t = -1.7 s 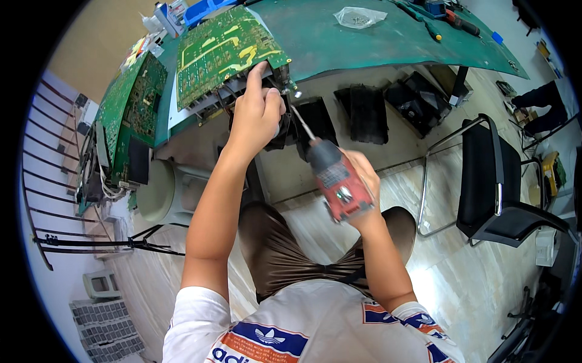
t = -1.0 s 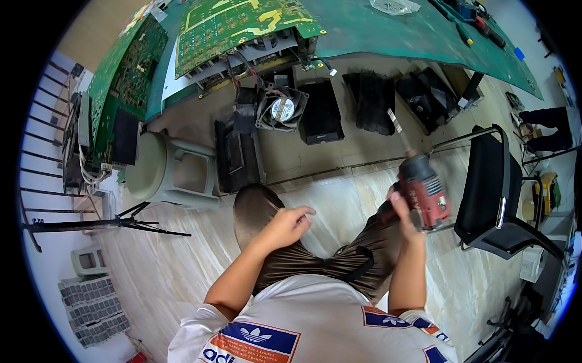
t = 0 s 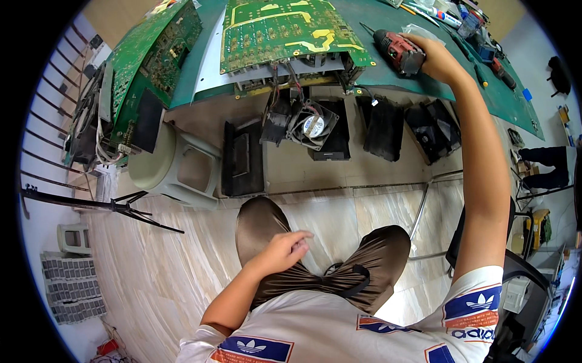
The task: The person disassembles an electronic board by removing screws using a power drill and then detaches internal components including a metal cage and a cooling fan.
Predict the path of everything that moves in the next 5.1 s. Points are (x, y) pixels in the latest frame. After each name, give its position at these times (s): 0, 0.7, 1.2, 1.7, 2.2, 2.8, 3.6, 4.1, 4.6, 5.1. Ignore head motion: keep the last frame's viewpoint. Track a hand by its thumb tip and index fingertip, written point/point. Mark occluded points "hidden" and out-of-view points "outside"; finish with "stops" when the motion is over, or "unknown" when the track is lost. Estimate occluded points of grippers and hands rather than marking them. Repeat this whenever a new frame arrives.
red and black cordless drill: (401, 53) (399, 50) (402, 55) (404, 63) (402, 61) (404, 52) (402, 49) (410, 48) (413, 50) (395, 51)
left hand: (306, 247)/(311, 237) (225, 78)/(200, 54) (289, 88)/(286, 77) (323, 62)/(320, 62) (311, 79)/(318, 68) (360, 100)/(325, 73) (358, 108)/(329, 76) (360, 111)/(333, 78) (358, 117)/(332, 80) (344, 126)/(321, 87)
right hand: (421, 60)/(400, 33) (426, 63)/(403, 34) (419, 63)/(400, 38) (418, 61)/(398, 39) (418, 59)/(400, 38) (420, 62)/(399, 36) (429, 61)/(406, 31) (432, 63)/(412, 36) (433, 66)/(411, 37) (413, 60)/(398, 35)

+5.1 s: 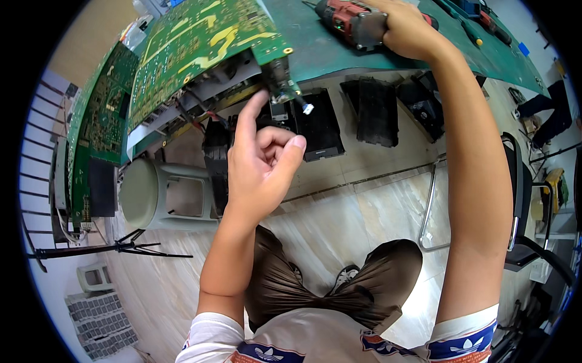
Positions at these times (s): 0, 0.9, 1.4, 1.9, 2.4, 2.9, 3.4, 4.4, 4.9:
left hand: (297, 140)/(260, 96) (321, 160)/(277, 102) (305, 164)/(268, 108) (310, 196)/(292, 147) (234, 202)/(237, 189) (245, 215)/(249, 205) (293, 353)/(296, 336) (177, 235)/(179, 207) (192, 116)/(191, 97)
right hand: (381, 29)/(353, 2) (397, 29)/(363, 2) (394, 27)/(360, 1) (383, 26)/outside (391, 31)/(360, 5) (380, 37)/(354, 5) (404, 45)/(369, 1) (475, 240)/(469, 223) (470, 260)/(467, 249)

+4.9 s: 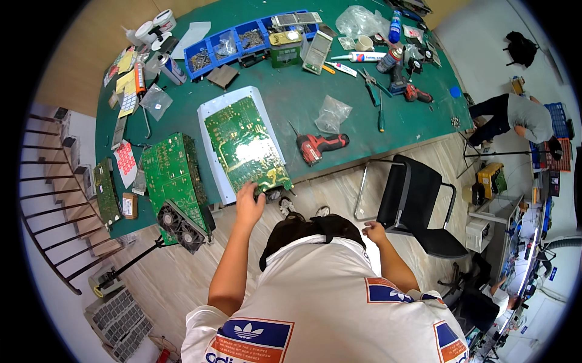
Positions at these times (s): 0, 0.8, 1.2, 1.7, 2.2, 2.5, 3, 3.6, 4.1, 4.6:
perforated metal cage panel: (317, 52) (317, 52) (317, 52) (314, 57) (322, 52) (327, 93) (332, 223) (324, 227) (319, 200) (315, 201)
left hand: (261, 195)/(254, 185) (270, 198)/(252, 186) (267, 200)/(252, 190) (291, 266)/(289, 264) (282, 254)/(280, 252) (277, 208)/(271, 200) (313, 250)/(314, 240) (298, 246)/(307, 237) (289, 199)/(290, 194) (292, 196)/(293, 193)
right hand: (364, 229)/(364, 224) (335, 138)/(332, 135) (332, 101)/(328, 102) (314, 69)/(321, 70) (325, 66)/(327, 66) (330, 116)/(330, 112) (336, 242)/(337, 228) (344, 236)/(326, 206) (335, 204)/(325, 183) (335, 200)/(321, 181)

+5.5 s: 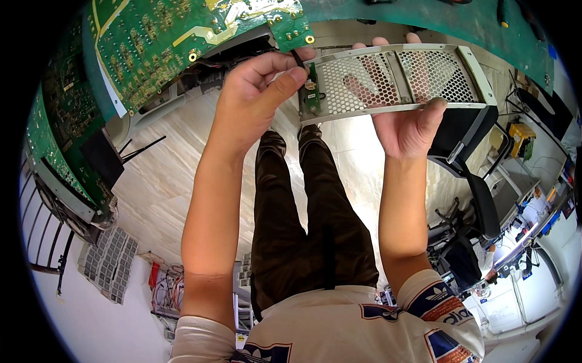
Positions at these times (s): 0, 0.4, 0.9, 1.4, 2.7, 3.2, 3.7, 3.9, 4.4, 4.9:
perforated metal cage panel: (397, 82) (371, 170) (297, 155) (288, 137) (302, 102) (308, 100) (312, 99) (312, 100) (311, 100) (316, 94)
black cable with white connector: (303, 69) (312, 76) (312, 76) (312, 76) (317, 66) (317, 66) hidden hidden hidden hidden
left hand: (298, 72)/(305, 71) (301, 124)/(313, 115) (310, 127)/(319, 104) (297, 113)/(296, 93) (306, 65)/(317, 70) (309, 67)/(316, 71) (308, 69)/(301, 84) (308, 69)/(301, 84) (313, 69)/(317, 70) (310, 69)/(306, 81)
right hand: (453, 109)/(406, 37) (322, 194)/(395, 129) (341, 151)/(344, 101) (333, 146)/(318, 79) (305, 123)/(332, 57) (301, 125)/(335, 55) (299, 129)/(337, 55) (299, 130)/(337, 56) (303, 126)/(333, 52) (293, 124)/(329, 51)

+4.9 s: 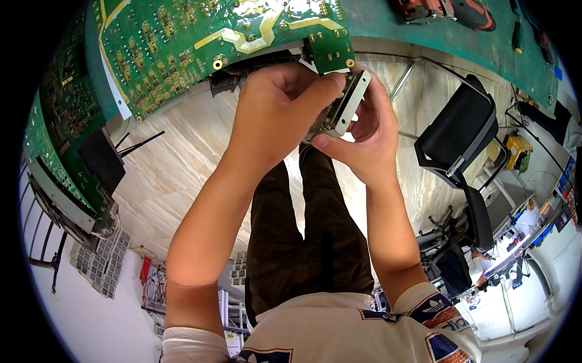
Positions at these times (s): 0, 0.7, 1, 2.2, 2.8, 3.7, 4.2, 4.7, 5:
perforated metal cage panel: (336, 111) (331, 108) (333, 105) (308, 163) (309, 185) (316, 181) (310, 147) (309, 136) (307, 139)
black cable with white connector: hidden hidden hidden (344, 92) (339, 89) (337, 96) (325, 81) (316, 78) (315, 79)
left hand: (333, 86)/(327, 97) (329, 87)/(331, 87) (332, 84)/(335, 84) (320, 108)/(327, 92) (327, 101)/(324, 89) (329, 104)/(324, 91) (330, 93)/(327, 93) (327, 95)/(329, 101) (328, 98)/(326, 103)
right hand: (311, 141)/(352, 65) (305, 139)/(351, 62) (306, 134)/(353, 59) (377, 113)/(325, 84) (391, 92)/(324, 85) (378, 97)/(316, 104) (328, 130)/(336, 83) (310, 151)/(347, 77) (306, 156)/(343, 75)

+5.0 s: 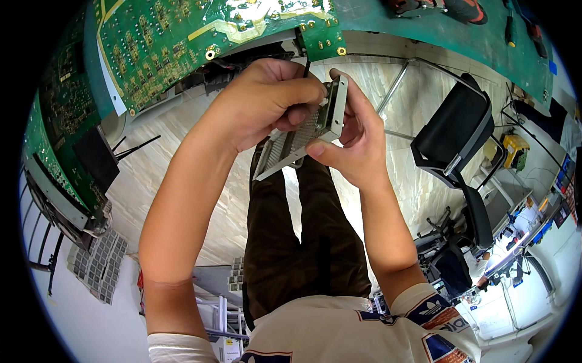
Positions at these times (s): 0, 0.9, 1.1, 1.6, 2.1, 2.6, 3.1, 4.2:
perforated metal cage panel: (300, 134) (293, 151) (293, 149) (295, 154) (305, 143) (289, 145) (274, 135) (295, 163)
black cooling fan: (217, 80) (217, 80) (217, 80) (217, 80) (210, 79) (211, 94) (212, 146) (201, 138)
black cable with white connector: (307, 73) (324, 90) (324, 89) (327, 88) (321, 91) stops
left hand: (321, 92)/(319, 97) (307, 108)/(308, 93) (309, 106)/(308, 92) (316, 103)/(315, 92) (222, 104)/(195, 78) (212, 114)/(197, 82) (202, 166)/(212, 118) (162, 141)/(218, 113)
right hand: (299, 151)/(336, 70) (329, 123)/(322, 72) (328, 123)/(319, 73) (336, 117)/(324, 78) (368, 100)/(328, 76) (357, 101)/(319, 84) (346, 131)/(321, 72) (363, 115)/(311, 86)

